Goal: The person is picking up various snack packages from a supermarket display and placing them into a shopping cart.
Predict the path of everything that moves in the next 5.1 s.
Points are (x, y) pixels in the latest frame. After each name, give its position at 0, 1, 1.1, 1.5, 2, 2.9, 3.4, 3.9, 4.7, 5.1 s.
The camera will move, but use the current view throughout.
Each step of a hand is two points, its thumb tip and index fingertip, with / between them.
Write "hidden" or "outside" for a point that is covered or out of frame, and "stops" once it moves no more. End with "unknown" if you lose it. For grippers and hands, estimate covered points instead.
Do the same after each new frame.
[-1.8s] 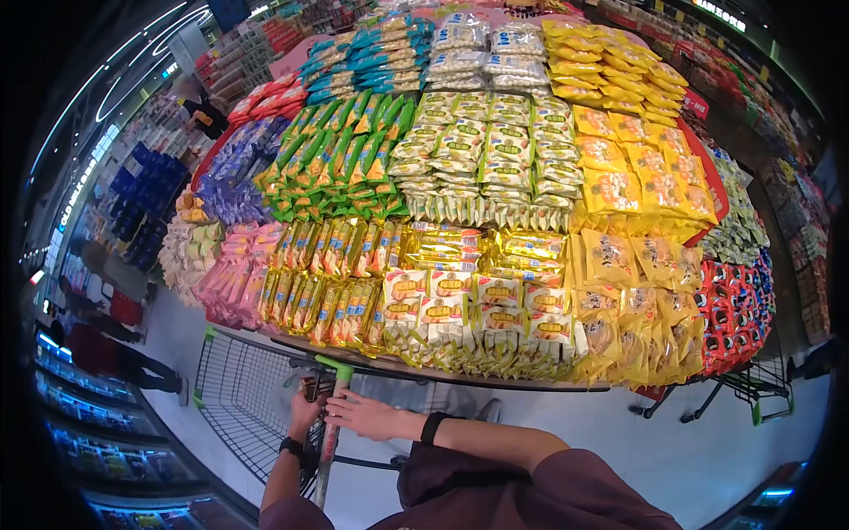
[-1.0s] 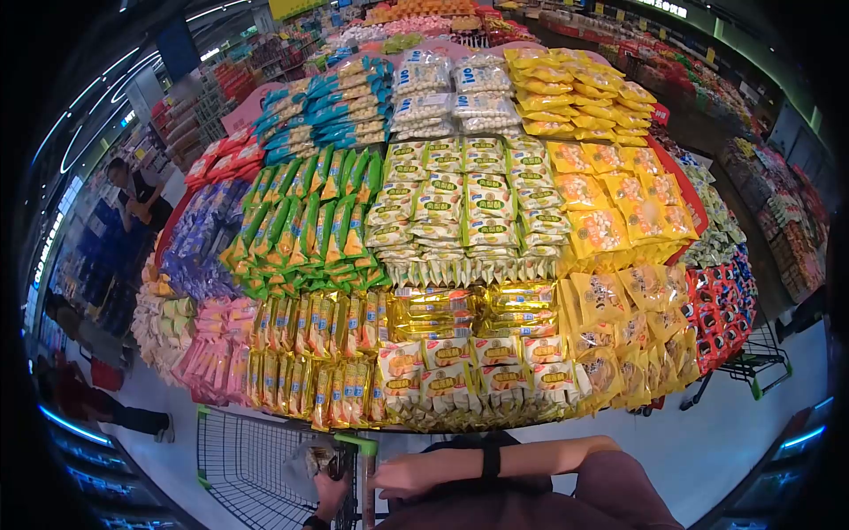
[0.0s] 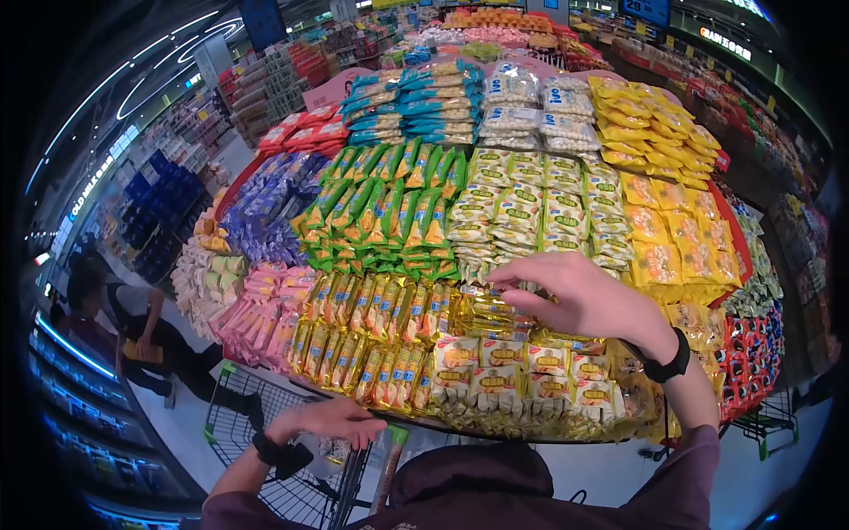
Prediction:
yellow snack pouch: (608, 83) (608, 83) (608, 83) (608, 83) (607, 87) (614, 81) (621, 241) (614, 299) (573, 330) (551, 351)
left hand: (381, 422)/(366, 441) (557, 200)/(552, 199) (583, 208)/(579, 208) (645, 225)/(638, 225) (637, 220)/(633, 224) (614, 224)/(610, 222) (670, 259)/(659, 250) (657, 308)/(647, 303) (572, 361)/(566, 338) (543, 387)/(535, 359)
right hand: (511, 300)/(501, 281) (656, 146)/(655, 128) (655, 131)/(655, 113) (640, 112)/(641, 97) (626, 112)/(630, 103) (645, 94)/(642, 77) (676, 229)/(661, 233) (665, 296)/(660, 259) (589, 347)/(576, 321) (570, 353)/(566, 340)

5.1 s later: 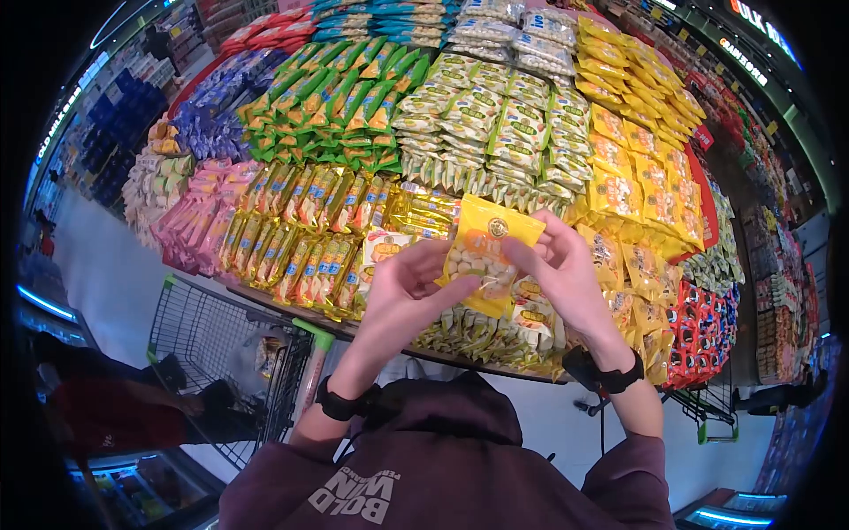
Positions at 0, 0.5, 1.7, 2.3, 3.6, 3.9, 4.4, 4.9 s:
yellow snack pouch: (490, 254) (465, 272) (432, 267) (412, 248) (422, 243) (420, 242) (446, 241) (430, 250)
left hand: (473, 281)/(468, 250) (436, 286)/(430, 264) (435, 285)/(432, 261) (430, 281)/(420, 246) (426, 283)/(415, 240) (430, 283)/(414, 240) (426, 266)/(408, 237) (418, 262)/(418, 246)
right hand: (508, 245)/(505, 233) (481, 223)/(479, 227) (437, 226)/(443, 228) (429, 265)/(436, 255) (455, 252)/(464, 218) (436, 271)/(443, 230) (453, 260)/(450, 230) (435, 275)/(437, 238)

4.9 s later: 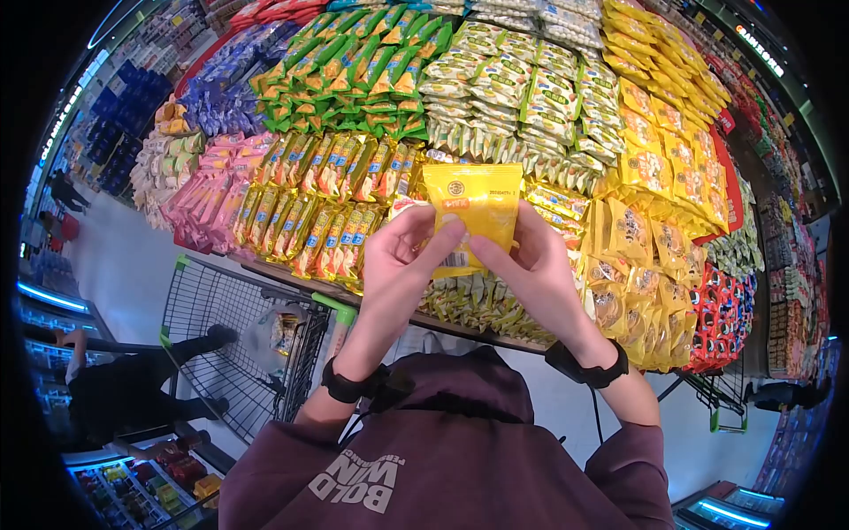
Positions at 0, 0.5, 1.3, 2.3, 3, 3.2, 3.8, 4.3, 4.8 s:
yellow snack pouch: (471, 216) (458, 214) (461, 214) (452, 214) (471, 209) (473, 212) (477, 231) (517, 251) (560, 294)
left hand: (457, 229)/(455, 212) (434, 217)/(435, 205) (450, 237)/(441, 202) (447, 238)/(435, 198) (450, 243)/(436, 209) (454, 244)/(430, 201) (462, 268)/(453, 223) (489, 274)/(479, 236) (557, 319)/(550, 288)
right hand: (477, 243)/(476, 204) (468, 255)/(473, 205) (474, 245)/(475, 207) (479, 236)/(477, 200) (478, 240)/(483, 202) (485, 238)/(484, 206) (497, 227)/(474, 209) (529, 272)/(533, 236) (572, 317)/(572, 284)

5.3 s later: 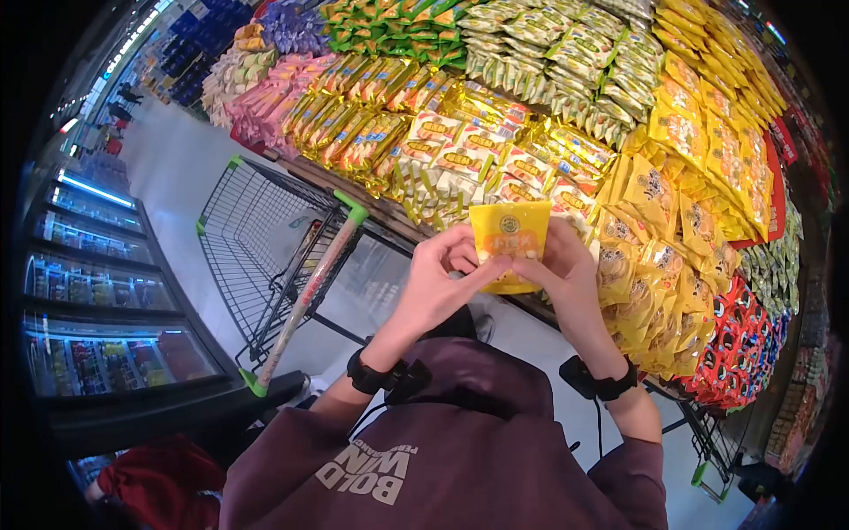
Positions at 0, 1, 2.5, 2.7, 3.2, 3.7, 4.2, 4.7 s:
yellow snack pouch: (509, 245) (320, 190) (297, 252) (299, 251) (301, 261) (305, 259) (290, 245) hidden
clear plastic bag of snacks: (305, 249) (305, 249) (309, 247) (312, 247) (312, 246) (314, 249) (301, 249) (286, 241)
left hand: (501, 267)/(497, 245) (328, 193)/(333, 186) (279, 253)/(276, 247) (281, 253)/(278, 247) (280, 247)/(279, 244) (281, 252)/(281, 249) (284, 253)/(281, 255) (297, 227)/(295, 222)
right hand: (516, 262)/(524, 225) (321, 218)/(316, 169) (305, 253)/(303, 236) (306, 251)/(300, 239) (304, 258)/(297, 255) (308, 254)/(311, 254) (299, 226)/(299, 227) (306, 246)/(304, 236)

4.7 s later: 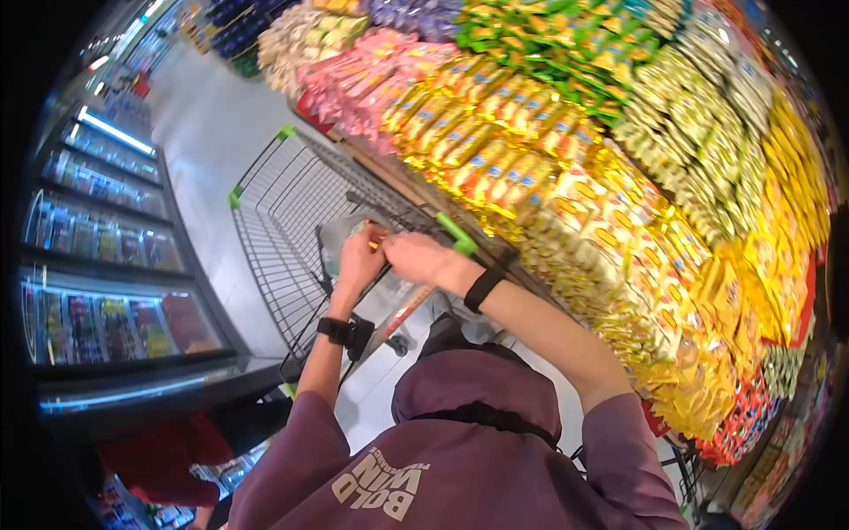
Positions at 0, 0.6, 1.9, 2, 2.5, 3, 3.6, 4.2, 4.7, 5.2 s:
white and gold cake packet: (593, 242) (593, 242) (593, 242) (600, 236) (605, 240) (606, 238) (596, 249) (595, 241) (592, 243) (592, 218)
clear plastic bag of snacks: (353, 244) (399, 247) (376, 237) stops
left hand: (386, 243)/(383, 235) (464, 265)/(452, 265) (597, 253)/(616, 222) (604, 252)/(619, 219) (604, 251)/(626, 215) (607, 244)/(634, 211) (603, 241)/(617, 223) (603, 229)/(609, 194) (605, 229)/(609, 197) (599, 229)/(604, 204)
right hand: (397, 269)/(393, 254) (474, 332)/(465, 311) (644, 281)/(658, 261) (638, 270)/(653, 244) (649, 246)/(660, 229) (648, 235)/(669, 212) (618, 256)/(631, 231) (622, 244)/(637, 216) (622, 244)/(633, 224) (611, 246)/(628, 219)

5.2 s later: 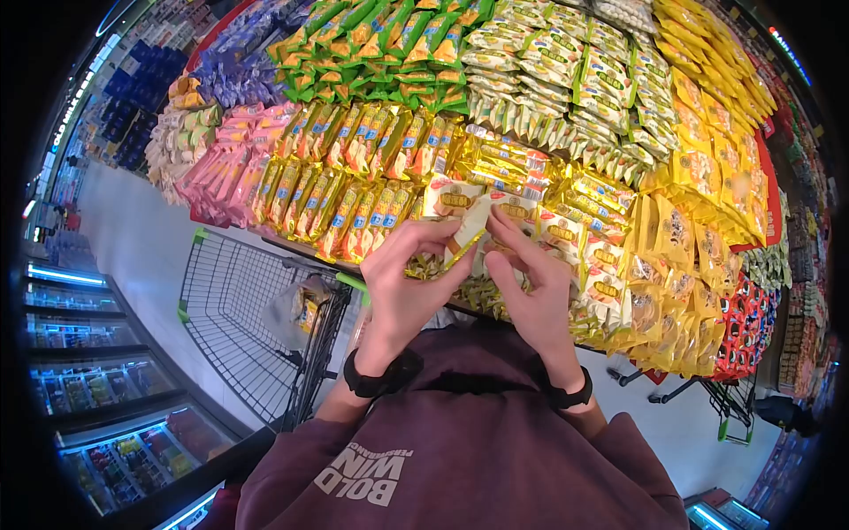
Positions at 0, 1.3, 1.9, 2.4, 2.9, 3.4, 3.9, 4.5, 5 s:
white and gold cake packet: (470, 228) (482, 238) (479, 238) (493, 239) (486, 236) (492, 234) (488, 237) (485, 228) (495, 217)
left hand: (463, 252)/(452, 226) (469, 255)/(466, 224) (462, 237)/(471, 222) (486, 271)/(474, 221) (472, 260)/(473, 230) (474, 256)/(477, 231) (477, 258)/(475, 222) (472, 232)/(481, 227) (490, 265)/(492, 219)
right hand: (484, 264)/(496, 223) (495, 257)/(506, 219) (510, 245)/(521, 210) (518, 239)/(518, 209) (518, 247)/(526, 217) (513, 266)/(527, 222) (508, 262)/(519, 219) (521, 243)/(528, 209) (488, 259)/(506, 214)

